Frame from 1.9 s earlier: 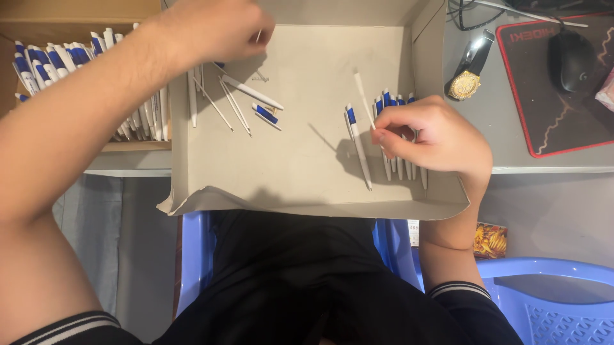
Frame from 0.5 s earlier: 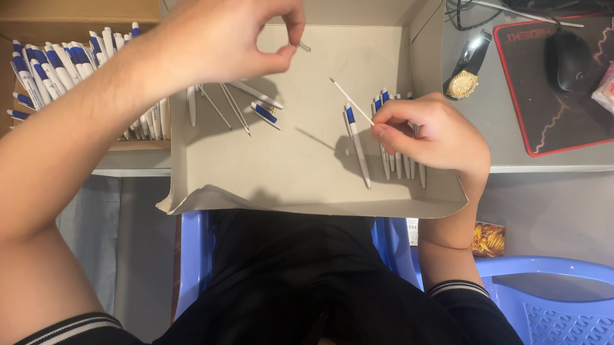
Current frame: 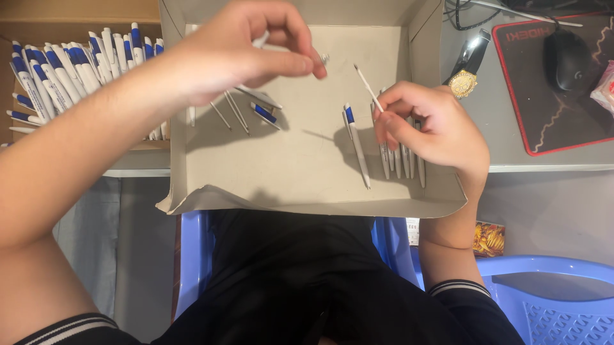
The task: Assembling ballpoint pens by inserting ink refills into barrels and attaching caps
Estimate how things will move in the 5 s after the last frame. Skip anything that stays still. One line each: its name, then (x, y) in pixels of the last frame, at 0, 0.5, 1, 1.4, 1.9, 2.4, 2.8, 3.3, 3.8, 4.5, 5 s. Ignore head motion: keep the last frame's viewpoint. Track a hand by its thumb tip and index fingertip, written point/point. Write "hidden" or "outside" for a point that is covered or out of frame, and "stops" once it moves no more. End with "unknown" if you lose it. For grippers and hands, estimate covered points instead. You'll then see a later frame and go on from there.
thin white ink refill: (375, 99) (386, 77) (378, 83) (375, 92) (373, 99) (373, 99) (370, 106) (372, 109) (373, 108) (378, 112) (372, 118)
small metal spring: (324, 60) (367, 103) (374, 112) (370, 114) (366, 115) (363, 119) (362, 120) (362, 123) (362, 123) (366, 125) (364, 133)
small metal spring: (321, 58) hidden hidden hidden hidden (358, 122) hidden hidden hidden hidden hidden
blue pen cap with white clip: (260, 40) hidden hidden hidden hidden hidden hidden hidden hidden hidden (262, 73)
left hand: (314, 67)/(305, 62) (362, 106)/(357, 107) (370, 117)/(367, 117) (369, 117)/(361, 122) (361, 116)/(357, 123) (355, 122)/(347, 129) (280, 84)/(279, 91) (275, 66)/(260, 66) (265, 64)/(274, 58) (277, 66)/(279, 51) (336, 141)/(325, 129)
right hand: (384, 114)/(379, 117) (381, 109)/(369, 112) (379, 112)/(378, 125) (377, 113)/(376, 126) (373, 117)/(373, 128) (372, 119)/(374, 131) (368, 125)/(374, 132) (372, 123)/(376, 133) (372, 123)/(376, 134) (374, 127)/(376, 134) (372, 136)/(371, 140)

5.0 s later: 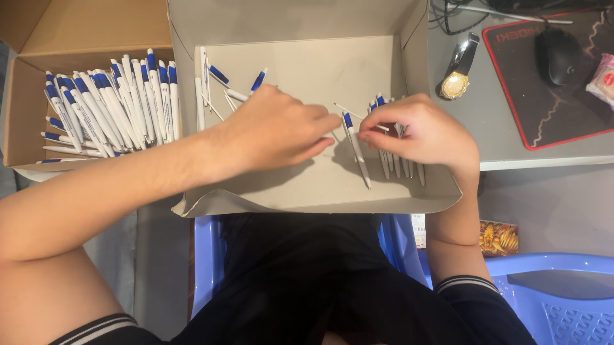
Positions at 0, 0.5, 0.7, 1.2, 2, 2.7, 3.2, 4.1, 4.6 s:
thin white ink refill: (363, 118) (364, 121) (362, 122) (363, 123) (353, 110) (353, 104) (354, 106) (357, 114) (357, 116)
small metal spring: (356, 132) (355, 134) (356, 133) (358, 131) (305, 95) (304, 93) (308, 97) (329, 107) (332, 112)
left hand: (330, 141)/(319, 131) (339, 149)/(331, 143) (340, 141)/(337, 135) (339, 136)/(338, 135) (282, 87)/(279, 96) (280, 79)/(276, 92) (285, 83)/(281, 92) (314, 97)/(305, 101) (319, 102)/(300, 107)
right hand: (364, 134)/(363, 138) (364, 136)/(363, 141) (364, 138)/(363, 142) (364, 139)/(363, 144) (379, 106)/(365, 119) (377, 109)/(364, 115) (375, 112)/(363, 117) (371, 118)/(364, 120) (371, 118)/(365, 121)

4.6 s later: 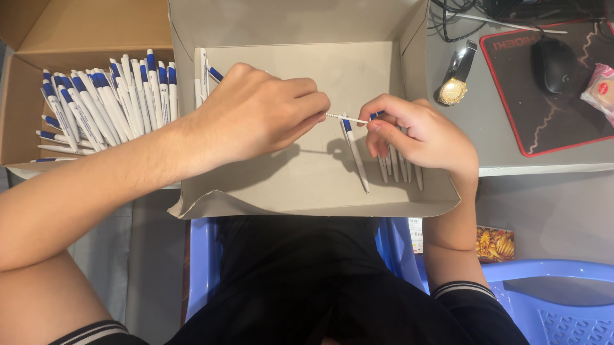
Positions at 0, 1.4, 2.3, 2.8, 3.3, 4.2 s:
thin white ink refill: (358, 121) (358, 119) (378, 101) (379, 95) (370, 88) hidden
small metal spring: (334, 116) (332, 118) (352, 92) (346, 94) hidden hidden
white pen barrel: (256, 106) (256, 106) (268, 76) (277, 89) (281, 85) (309, 39)
left hand: (321, 106)/(302, 111) (242, 96)/(249, 102) (276, 87)/(271, 74) (275, 102)/(263, 88) (283, 99)/(281, 88) (308, 89)/(305, 86)
right hand: (372, 122)/(365, 126) (371, 117)/(367, 130) (390, 104)/(384, 112) (396, 92)/(390, 108) (370, 89)/(372, 97) (314, 65)/(302, 49)

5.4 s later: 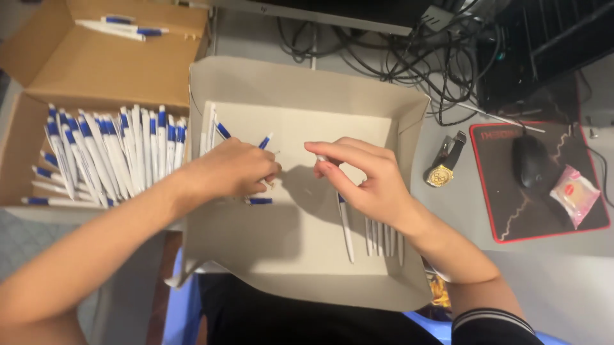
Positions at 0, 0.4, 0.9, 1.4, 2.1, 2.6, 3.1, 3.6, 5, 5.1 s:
white pen barrel: (323, 159) (336, 153) (338, 138) (342, 134) (338, 142) (337, 148) (345, 151) stops
blue pen cap with white clip: (259, 201) (259, 201) (259, 201) (259, 201) (259, 201) (259, 201) (259, 201) (259, 201) (279, 156) (282, 153)
small beige click plunger: hidden hidden hidden hidden (315, 140) (326, 146) hidden hidden (317, 147) (317, 149)
left hand: (262, 190)/(263, 184) (272, 208)/(272, 200) (260, 197)/(260, 194) (259, 177)/(258, 175) (302, 132)/(309, 137) (312, 138)/(314, 142) (294, 139)/(312, 152) (319, 165)/(307, 139) (273, 160)/(268, 153) (275, 154)/(269, 152)
right hand: (321, 161)/(306, 149) (339, 152)/(321, 138) (337, 139)/(333, 128) (333, 135)/(338, 127) (332, 149)/(338, 131) (329, 155)/(333, 138) (327, 153)/(329, 142) (331, 154)/(316, 149) (328, 153)/(321, 141) (328, 151)/(320, 144)

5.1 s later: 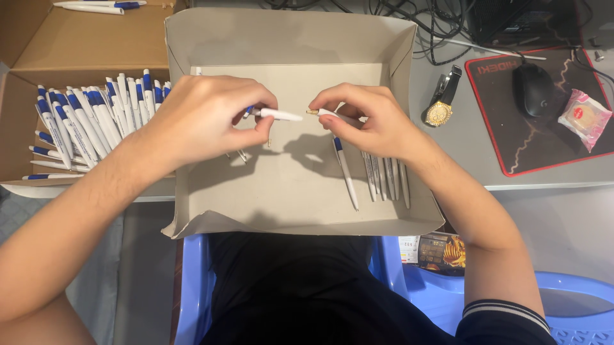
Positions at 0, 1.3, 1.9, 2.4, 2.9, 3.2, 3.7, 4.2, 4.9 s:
white pen barrel: (341, 118) (324, 134) (333, 136) (308, 148) (325, 157) (325, 159) (327, 159) (325, 159) (322, 161)
blue pen cap with white clip: (275, 114) (293, 133) (293, 140) (257, 159) (276, 163) stops
left hand: (268, 117)/(262, 116) (286, 133)/(291, 134) (296, 144)/(310, 138) (258, 161)/(275, 149) (278, 166)/(291, 160) stops
right hand: (323, 115)/(315, 108) (317, 138)/(323, 131) (325, 143)/(328, 126) (358, 160)/(344, 142) (349, 160)/(347, 163) (345, 163)/(345, 165) (346, 163)/(343, 166) (347, 159)/(352, 171) (351, 156)/(355, 174)

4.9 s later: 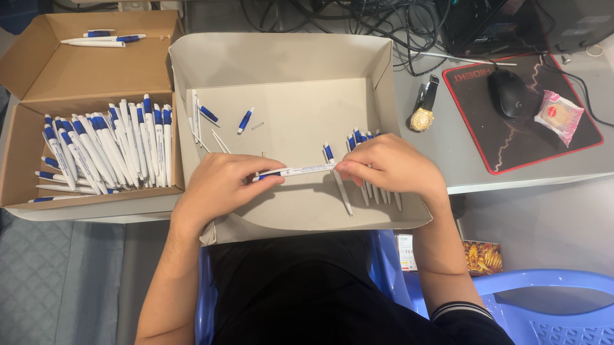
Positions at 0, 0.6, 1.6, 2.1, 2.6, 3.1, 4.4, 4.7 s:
right hand: (340, 164)/(346, 180) (342, 159)/(348, 176) (340, 159)/(351, 182) (340, 168)/(336, 168) (338, 162)/(342, 175) (340, 169)/(337, 167) (339, 159)/(357, 183) (341, 157)/(363, 185)

